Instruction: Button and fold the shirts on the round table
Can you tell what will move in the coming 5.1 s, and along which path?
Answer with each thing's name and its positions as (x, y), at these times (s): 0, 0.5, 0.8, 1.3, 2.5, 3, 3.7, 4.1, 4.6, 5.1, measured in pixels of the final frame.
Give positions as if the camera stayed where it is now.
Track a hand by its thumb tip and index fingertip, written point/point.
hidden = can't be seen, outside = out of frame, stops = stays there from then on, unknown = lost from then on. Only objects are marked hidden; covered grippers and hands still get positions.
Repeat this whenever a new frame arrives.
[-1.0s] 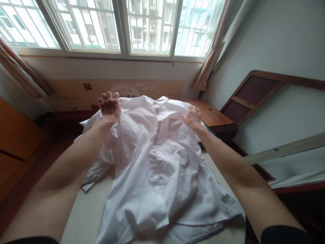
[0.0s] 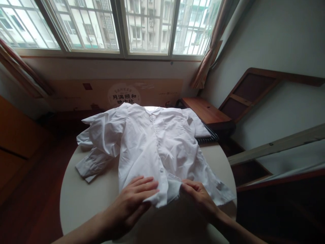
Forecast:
white button-up shirt: (156, 144) (156, 147) (156, 148) (157, 148) (157, 150) (158, 151) stops
left hand: (150, 201)/(162, 191) (120, 170)/(128, 170) (101, 156)/(109, 155) (142, 205)/(155, 194) (155, 154)/(155, 143) (158, 152)/(157, 150) (158, 152)/(157, 153) (158, 151)/(157, 151) stops
right hand: (181, 185)/(175, 193) (169, 203)/(169, 205) (172, 210)/(172, 203) (199, 179)/(197, 185) (166, 175)/(164, 162) (160, 151)/(161, 150) (160, 152)/(163, 152) (163, 149)/(162, 151) (162, 150)/(161, 152) (162, 150)/(159, 151)

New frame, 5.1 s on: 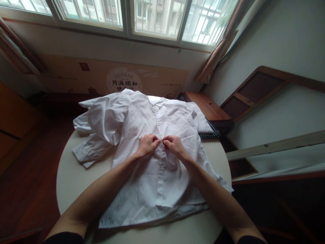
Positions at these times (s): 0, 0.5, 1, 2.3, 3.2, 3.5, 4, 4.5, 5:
left hand: (159, 140)/(158, 142) (158, 140)/(159, 143) (157, 140)/(158, 143) (159, 141)/(159, 143) (158, 139)/(159, 143) (157, 140)/(157, 142) (156, 138)/(155, 135) (151, 227)/(146, 204) (149, 216)/(145, 214)
right hand: (164, 142)/(161, 143) (160, 141)/(160, 142) (161, 143)/(160, 146) (163, 142)/(161, 139) (161, 142)/(161, 143) (160, 141)/(163, 142) (162, 156)/(161, 148) (187, 190)/(181, 192) (184, 209)/(183, 203)

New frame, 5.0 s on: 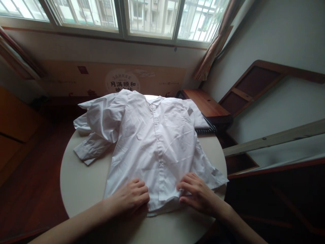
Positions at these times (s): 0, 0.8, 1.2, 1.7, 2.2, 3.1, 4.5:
left hand: (147, 206)/(144, 205) (154, 161)/(156, 160) (155, 163)/(155, 162) (161, 162)/(161, 163) (161, 158)/(160, 162) (160, 158)/(162, 163) (158, 209)/(161, 184)
right hand: (180, 199)/(179, 194) (157, 167)/(162, 162) (168, 161)/(168, 164) (166, 158)/(166, 161) (165, 161)/(161, 160) (164, 160)/(161, 160) (187, 194)/(181, 167)

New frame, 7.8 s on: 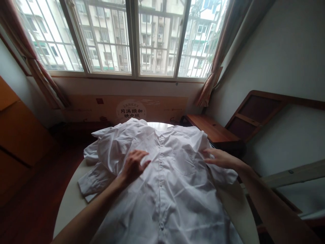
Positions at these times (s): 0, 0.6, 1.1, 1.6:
left hand: (147, 159)/(146, 152) (113, 119)/(111, 119) (126, 138)/(134, 123) (130, 129)/(130, 132)

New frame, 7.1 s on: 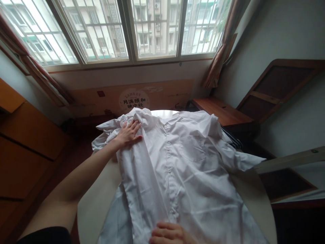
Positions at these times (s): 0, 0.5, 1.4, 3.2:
white button-up shirt: (169, 161) (169, 169) (167, 178) (166, 167)
left hand: (141, 136)/(141, 125) (135, 184)/(139, 160) (111, 144)/(111, 145) (132, 142)/(133, 130)

